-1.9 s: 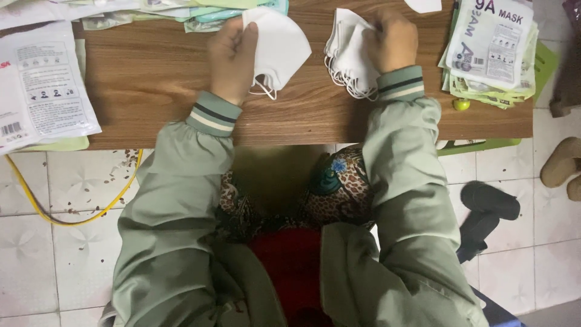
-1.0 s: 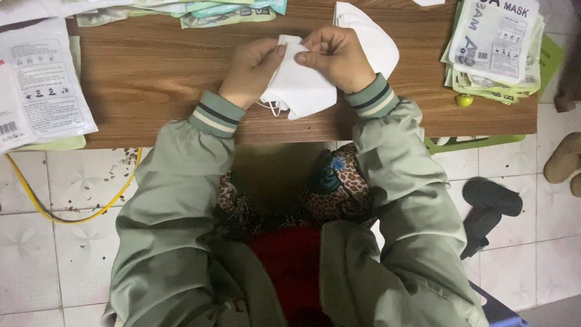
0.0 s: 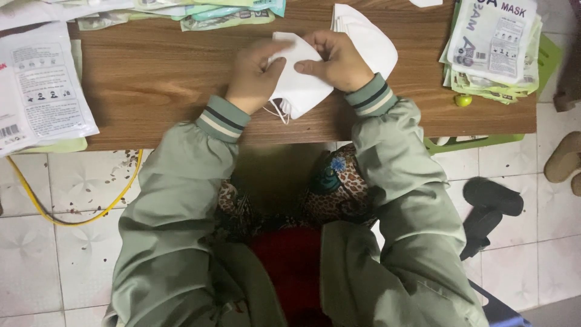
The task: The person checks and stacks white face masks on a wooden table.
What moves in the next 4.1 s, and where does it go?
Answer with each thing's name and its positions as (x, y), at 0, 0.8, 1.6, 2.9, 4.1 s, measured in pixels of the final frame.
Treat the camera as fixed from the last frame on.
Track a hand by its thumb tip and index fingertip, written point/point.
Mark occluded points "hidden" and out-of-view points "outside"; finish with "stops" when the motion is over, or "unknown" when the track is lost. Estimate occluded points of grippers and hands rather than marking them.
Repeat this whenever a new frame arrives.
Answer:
stack of white face masks: (295, 74) (288, 69) (290, 69) (282, 67) (291, 70)
white face mask: (370, 41) (370, 41) (363, 48) (322, 84) (290, 72)
left hand: (280, 63)/(292, 44) (274, 58)/(282, 49) (276, 57)/(284, 49) (283, 50)/(284, 46) (280, 53)/(281, 53)
right hand: (299, 69)/(300, 50) (347, 57)/(365, 24) (373, 57)/(374, 31) (327, 65)/(327, 54) (352, 41)/(353, 31)

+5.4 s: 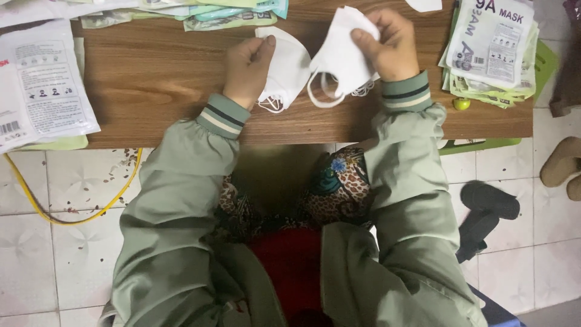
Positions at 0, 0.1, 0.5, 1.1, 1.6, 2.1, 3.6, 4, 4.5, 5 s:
stack of white face masks: (283, 65) (282, 65) (289, 72) (294, 75) (293, 74) (295, 72) (296, 72) (288, 69) (291, 73) (296, 77)
white face mask: (345, 53) (332, 63) (302, 74) (298, 77) (296, 76) hidden hidden hidden hidden hidden
white face mask: hidden hidden (366, 40) (366, 40) (366, 40) (366, 40) (362, 42) (347, 53) (310, 78) (305, 80)
left hand: (271, 42)/(277, 50) (273, 43)/(278, 48) (283, 48)/(289, 51) (287, 56)/(288, 53) (285, 55)/(289, 56) (284, 55)/(288, 54) (287, 56)/(291, 56) (280, 50)/(282, 54) (287, 55)/(290, 51) (287, 59)/(290, 55)
right hand: (355, 33)/(359, 25) (341, 43)/(344, 33) (306, 58)/(310, 51) (299, 59)/(302, 55) (304, 54)/(305, 51) (353, 56)/(371, 26) (355, 55)/(376, 19) (355, 34)/(359, 24) (309, 61)/(313, 57) (300, 64)/(304, 59)

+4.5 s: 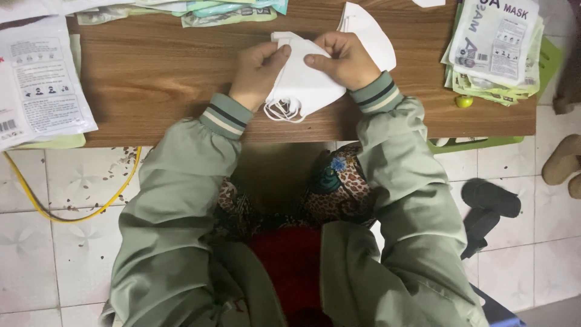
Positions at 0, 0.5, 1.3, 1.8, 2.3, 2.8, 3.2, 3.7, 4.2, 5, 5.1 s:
white face mask: (370, 36) (370, 36) (370, 36) (359, 46) (342, 61) (306, 81) (304, 82) (304, 86) (302, 84) hidden hidden
right hand: (308, 60)/(312, 56) (299, 63)/(303, 59) (351, 54)/(371, 24) (356, 50)/(370, 33) (344, 50)/(349, 32) (305, 70)/(310, 60) (302, 69)/(308, 60) (297, 71)/(304, 63) (303, 57)/(307, 54) (355, 61)/(372, 30) (356, 61)/(371, 34)

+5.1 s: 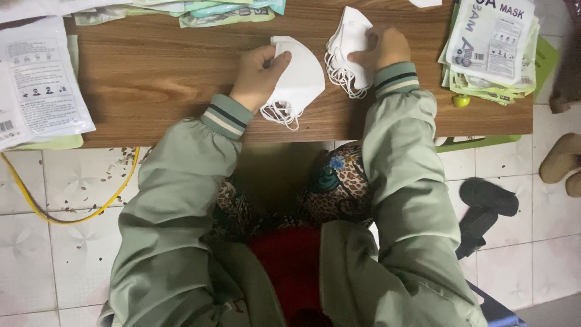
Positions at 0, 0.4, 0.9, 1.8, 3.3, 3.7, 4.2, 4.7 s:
stack of white face masks: (296, 74) (295, 75) (287, 73) (285, 73) (268, 39) (269, 39) (273, 36) (277, 42)
white face mask: (358, 44) (358, 45) (356, 49) (306, 77) hidden hidden hidden hidden
small bunch of white masks: hidden hidden hidden hidden (284, 84) (283, 88) (342, 53) (353, 54)
left hand: (286, 58)/(290, 55) (287, 58)/(288, 64) (281, 52)/(277, 50) (285, 49)/(291, 57) (242, 20)/(244, 5) (242, 21)/(245, 6) (246, 26)/(249, 8) (251, 27)/(255, 15)
right hand: (354, 61)/(369, 33) (353, 61)/(371, 35) (359, 39)/(366, 28) (304, 63)/(309, 57) (296, 70)/(298, 36) (287, 75)/(296, 72) (354, 70)/(361, 36) (368, 60)/(374, 37)

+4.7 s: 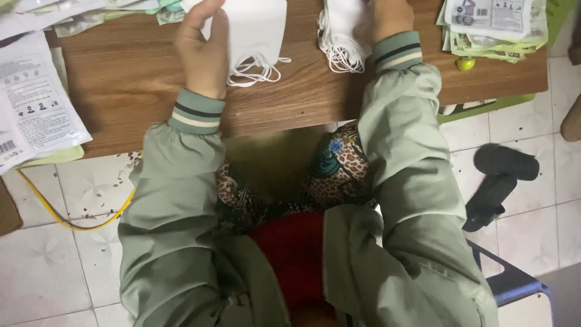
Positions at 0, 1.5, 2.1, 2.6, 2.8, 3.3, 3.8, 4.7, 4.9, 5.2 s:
stack of white face masks: (252, 27) (273, 50) (273, 51) (270, 49) (265, 50) (262, 49) (268, 53) (278, 57) stops
white face mask: hidden (343, 27) (342, 28) (335, 24) (329, 26) (297, 62) (291, 61) (290, 63) (289, 63) (285, 57)
left hand: (222, 14)/(224, 0) (249, 27)/(252, 25) (250, 28)/(254, 25) (249, 27)/(252, 25) (247, 28)/(250, 25) (252, 31)/(256, 28) (256, 32)/(263, 28) (264, 38)/(268, 31) (267, 42)/(268, 34) (262, 38)/(263, 31)
right hand: (364, 33)/(368, 5) (341, 33)/outside (344, 27)/outside outside outside (292, 38)/(293, 33) (288, 38)/(288, 33) (286, 40)/(288, 33) (284, 40)/(286, 33) (318, 13)/(320, 12)

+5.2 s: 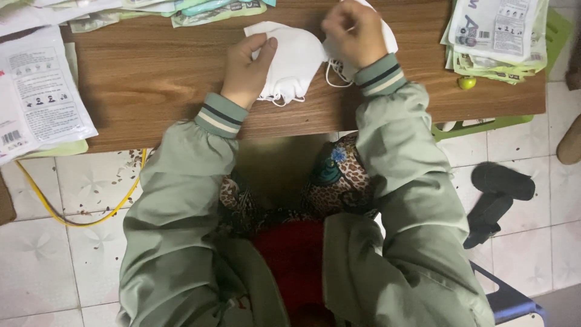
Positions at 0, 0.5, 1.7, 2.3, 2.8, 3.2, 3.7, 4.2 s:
stack of white face masks: (289, 60) (291, 59) (284, 62) (275, 60) (282, 56) (280, 53) (240, 21) (242, 22)
white face mask: (368, 30) (368, 30) (340, 24) (295, 60) (284, 56) hidden hidden hidden
left hand: (273, 44)/(273, 38) (273, 43)/(274, 37) (273, 44)/(271, 42) (268, 36)/(271, 29) (271, 38)/(276, 32) (259, 32)/(258, 11) (199, 7)/outside (203, 13)/outside
right hand: (326, 23)/(329, 23) (355, 41)/(363, 13) outside (306, 35)/(307, 29) (292, 40)/(297, 26) (289, 59)/(285, 26) (279, 46)/(285, 30) (276, 80)/(275, 53)

